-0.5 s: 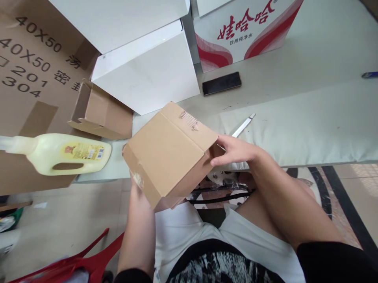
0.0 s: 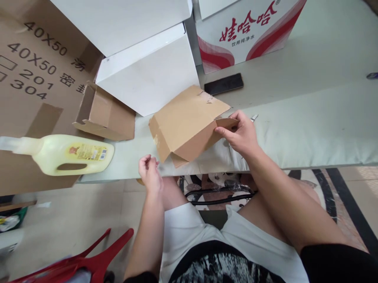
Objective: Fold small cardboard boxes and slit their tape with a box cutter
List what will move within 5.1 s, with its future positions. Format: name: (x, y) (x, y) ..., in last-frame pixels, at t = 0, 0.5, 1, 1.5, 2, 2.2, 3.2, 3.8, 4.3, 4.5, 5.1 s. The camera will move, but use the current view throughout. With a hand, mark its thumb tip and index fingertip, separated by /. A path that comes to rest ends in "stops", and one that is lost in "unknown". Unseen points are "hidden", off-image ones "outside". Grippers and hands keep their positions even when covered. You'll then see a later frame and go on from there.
small brown cardboard box with torn patch: (188, 126) (191, 125) (187, 129) (192, 142) (191, 146) (188, 145) (189, 133) (155, 113) (158, 108) (155, 101) (152, 89)
left hand: (155, 155)/(152, 155) (179, 159)/(171, 147) (163, 150)/(158, 151) (172, 157)/(160, 152) (176, 157)/(171, 153) (173, 157)/(166, 152) (168, 154)/(165, 149) (151, 151)/(146, 142) (152, 150)/(151, 145) (150, 148)/(153, 142) (150, 148)/(153, 146)
right hand: (212, 128)/(230, 126) (208, 144)/(209, 131) (213, 127)/(221, 133) (218, 142)/(216, 139) (214, 147)/(214, 145) (216, 134)/(215, 131) (214, 131)/(213, 124) (211, 136)/(214, 137) (209, 141)/(209, 136) (210, 140)/(210, 136) (211, 137)/(211, 134)

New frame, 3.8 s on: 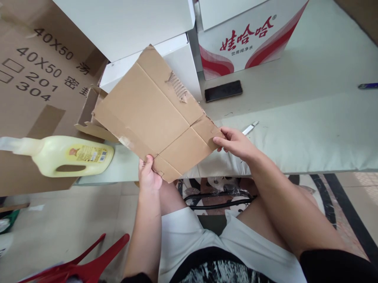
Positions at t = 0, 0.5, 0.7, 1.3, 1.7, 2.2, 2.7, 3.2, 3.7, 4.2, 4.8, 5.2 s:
small brown cardboard box with torn patch: (157, 116) (159, 112) (157, 105) (154, 94) (163, 92) (158, 74) (214, 59) (330, 66) (354, 34) (293, 55) stops
left hand: (152, 154)/(147, 145) (153, 153)/(152, 148) (150, 151)/(154, 145) (151, 151)/(154, 149) (164, 149)/(159, 144) (162, 142)/(152, 129) (184, 131)/(180, 121) (192, 152)/(188, 144) (190, 153)/(189, 145) (190, 153)/(188, 145) (186, 158)/(187, 149) (121, 126)/(117, 121)
right hand: (211, 140)/(214, 141) (209, 145)/(209, 140) (210, 144)/(210, 140) (211, 141)/(211, 138) (213, 137)/(214, 133) (217, 143)/(214, 139) (226, 129)/(219, 123) (307, 96)/(321, 86) (307, 91)/(329, 72) (283, 96)/(286, 90) (194, 153)/(192, 147) (195, 154)/(193, 149)

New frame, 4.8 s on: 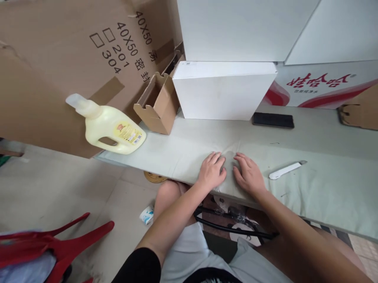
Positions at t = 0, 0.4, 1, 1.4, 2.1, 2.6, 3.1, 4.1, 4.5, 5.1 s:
narrow brown cardboard box: (158, 104) (158, 104) (162, 97) (148, 124) (216, 155) (217, 150) (220, 148) (219, 150) (215, 154) (218, 155)
left hand: (224, 169)/(225, 159) (185, 119)/(182, 112) (169, 119)/(155, 115) (126, 148)/(104, 143) (168, 147)/(175, 139) (183, 148)/(194, 131) (190, 146)/(197, 128) (179, 146)/(191, 130) (186, 137)/(190, 139) (192, 144)/(198, 137)

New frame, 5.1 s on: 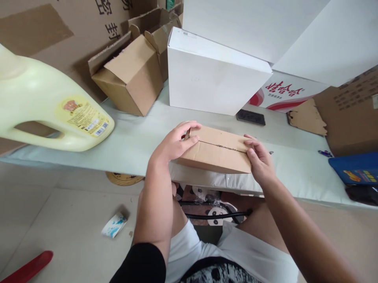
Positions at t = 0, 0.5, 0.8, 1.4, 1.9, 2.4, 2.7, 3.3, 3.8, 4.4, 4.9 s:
white box cutter: (263, 158) (263, 158) (262, 157) (268, 159) (310, 157) (234, 142) (240, 145) hidden hidden hidden hidden
left hand: (198, 136)/(201, 129) (198, 135)/(202, 129) (197, 136)/(202, 130) (195, 137)/(201, 132) (196, 137)/(202, 132) (195, 139)/(202, 132) (192, 146)/(203, 133) (192, 149)/(203, 134) (192, 147)/(203, 134) (193, 144)/(203, 133) (193, 141)/(203, 133)
right hand: (248, 148)/(244, 144) (253, 161)/(251, 160) (255, 162)/(257, 155) (266, 156)/(270, 151) (308, 143)/(291, 145) (236, 143)/(230, 140) (233, 142)/(229, 138) (219, 154)/(219, 150) (214, 152)/(216, 150) (218, 150)/(221, 151) (219, 150)/(222, 152)

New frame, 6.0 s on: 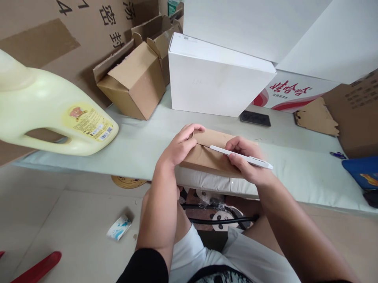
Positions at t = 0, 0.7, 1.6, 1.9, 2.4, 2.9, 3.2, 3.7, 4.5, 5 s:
white box cutter: (240, 156) (236, 156) (236, 158) (237, 158) (238, 158) (241, 158) (246, 162) (258, 150) (277, 159) hidden

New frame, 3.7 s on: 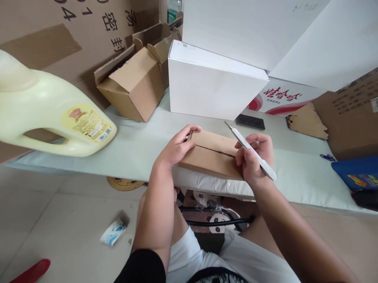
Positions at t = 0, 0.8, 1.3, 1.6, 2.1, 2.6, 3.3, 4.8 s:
narrow brown cardboard box: (214, 154) (217, 155) (219, 155) (219, 155) (221, 155) (220, 155) (218, 157) (220, 164)
white box cutter: (252, 152) (271, 161) hidden hidden hidden hidden hidden hidden
left hand: (193, 143)/(201, 132) (194, 142)/(202, 134) (195, 143)/(202, 134) (195, 142)/(202, 134) (197, 142)/(205, 134) (196, 142)/(205, 134) (193, 138)/(206, 135) (202, 135)/(207, 136)
right hand: (245, 149)/(246, 144) (259, 154)/(262, 155) (246, 165)/(243, 161) unknown

